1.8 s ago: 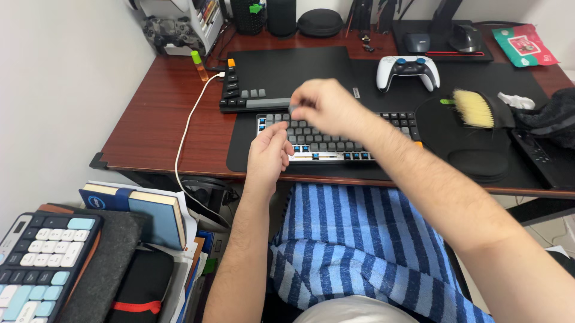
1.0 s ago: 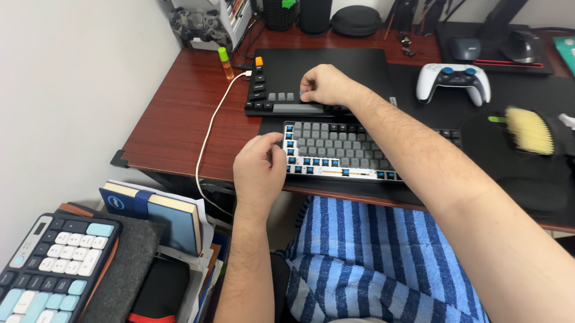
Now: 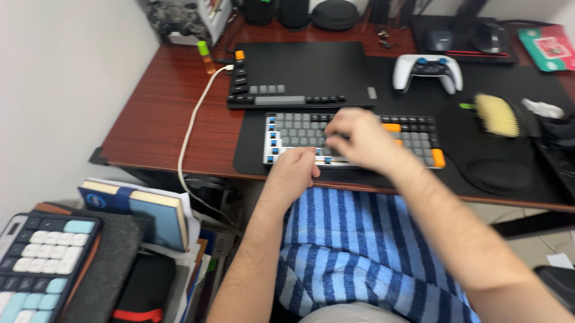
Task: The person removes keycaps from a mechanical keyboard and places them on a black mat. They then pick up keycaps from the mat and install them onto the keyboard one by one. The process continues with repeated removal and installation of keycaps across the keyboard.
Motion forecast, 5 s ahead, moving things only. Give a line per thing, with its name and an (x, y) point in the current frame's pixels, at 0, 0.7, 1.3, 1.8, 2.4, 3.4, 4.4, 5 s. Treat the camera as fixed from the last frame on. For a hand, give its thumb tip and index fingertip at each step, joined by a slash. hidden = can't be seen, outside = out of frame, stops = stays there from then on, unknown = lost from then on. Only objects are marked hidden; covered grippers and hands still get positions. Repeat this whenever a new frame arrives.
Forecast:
gray keycap: hidden hidden (326, 155) (324, 154) (321, 155) (309, 112) (291, 92) (291, 98)
left hand: (310, 152)/(321, 158) (302, 155)/(327, 163) (292, 152)/(321, 161) (290, 152)/(317, 162) (290, 149)/(326, 158) (289, 140)/(294, 144) (264, 135)/(276, 134) (326, 153)/(335, 163)
right hand: (328, 142)/(330, 135) (326, 164)/(325, 160) (329, 159)/(325, 155) (327, 157)/(327, 153) (323, 158)/(326, 150) (312, 119)/(316, 114) (293, 99)/(295, 92) (337, 154)/(339, 142)

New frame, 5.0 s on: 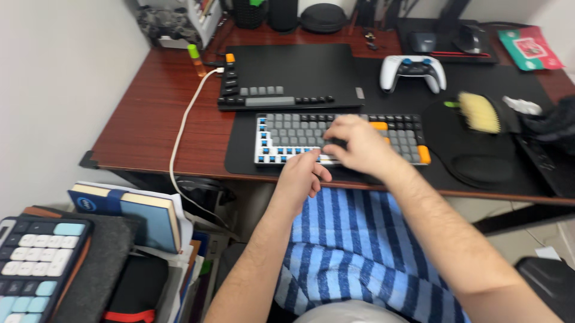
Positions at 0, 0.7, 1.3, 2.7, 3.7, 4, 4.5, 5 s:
gray keycap: hidden hidden hidden (316, 154) (310, 145) (318, 87) (291, 91) (289, 96)
left hand: (315, 150)/(325, 160) (301, 149)/(327, 154) (300, 150)/(332, 156) (290, 141)/(332, 156) (304, 146)/(313, 149) (276, 132)/(288, 129) (256, 128)/(272, 126) (282, 135)/(296, 136)
right hand: (326, 150)/(328, 139) (326, 164)/(328, 159) (322, 169)/(326, 155) (319, 162)/(321, 150) (313, 152)/(312, 146) (317, 91)/(320, 85) (294, 95)/(294, 90) (302, 86)/(299, 70)

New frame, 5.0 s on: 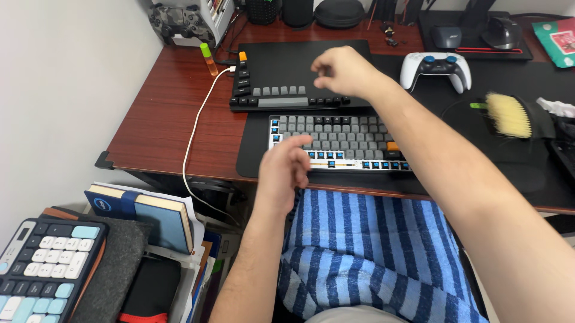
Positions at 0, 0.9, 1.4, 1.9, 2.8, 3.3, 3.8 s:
left hand: (295, 139)/(309, 139) (328, 157)/(358, 166) (325, 156)/(360, 163) (326, 158)/(357, 165) (324, 153)/(353, 168) (319, 154)/(352, 166) (313, 153)/(350, 170)
right hand: (315, 85)/(313, 69) (352, 167)/(353, 162) (350, 168)/(352, 161) (350, 169)/(352, 156) (349, 169)/(351, 155) (348, 163)/(348, 152) (343, 163)/(343, 151)

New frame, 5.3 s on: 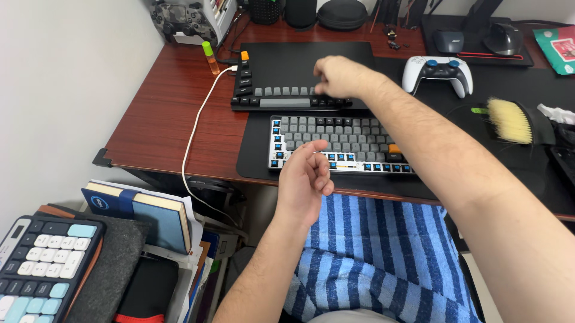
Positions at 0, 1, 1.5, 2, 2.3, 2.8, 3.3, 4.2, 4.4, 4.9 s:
gray keycap: hidden (359, 160) (360, 159) hidden hidden hidden (351, 158) (334, 86) (329, 93) (325, 90)
left hand: (308, 146)/(325, 144) (331, 155)/(361, 165) (326, 155)/(360, 164) (324, 152)/(359, 168) (319, 148)/(360, 168) (313, 145)/(359, 167) (317, 148)/(359, 164) (345, 156)/(357, 156) (332, 152)/(344, 152) (331, 153)/(344, 150)
right hand: (318, 90)/(318, 75) (365, 165)/(366, 164) (360, 167)/(363, 157) (362, 164)/(362, 155) (364, 163)/(363, 154) (363, 164)/(362, 154) (358, 161)/(355, 149) (332, 89)/(333, 84) (330, 95)/(330, 90) (327, 91)/(327, 84)

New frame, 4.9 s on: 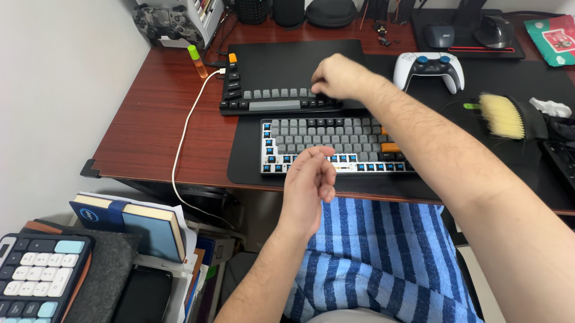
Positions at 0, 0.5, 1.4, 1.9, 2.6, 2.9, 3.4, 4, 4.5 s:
left hand: (318, 156)/(331, 153) (342, 166)/(359, 164) (348, 163)/(371, 165) (339, 154)/(364, 170) (335, 150)/(364, 172) (330, 146)/(369, 168) (361, 165)/(358, 159) (353, 169)/(357, 161) (356, 165)/(357, 154)
right hand: (314, 92)/(314, 84) (375, 151)/(376, 141) (369, 170)/(365, 164) (365, 171)/(367, 166) (363, 169)/(362, 159) (363, 169)/(363, 160) (376, 166)/(378, 159) (374, 166)/(375, 162) (370, 166)/(373, 159)

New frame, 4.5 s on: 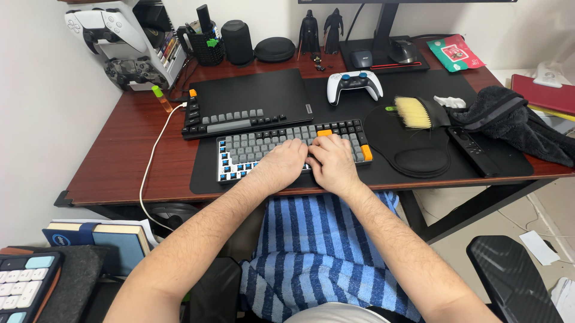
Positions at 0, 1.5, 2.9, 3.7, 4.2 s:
left hand: (300, 161)/(300, 152) (300, 158)/(302, 152) (269, 105)/(266, 101) (285, 116)/(276, 109) (307, 155)/(307, 153)
right hand: (308, 159)/(309, 153) (315, 157)/(311, 153) (316, 142)/(320, 135) (336, 141)/(333, 138) (322, 152)/(321, 146)

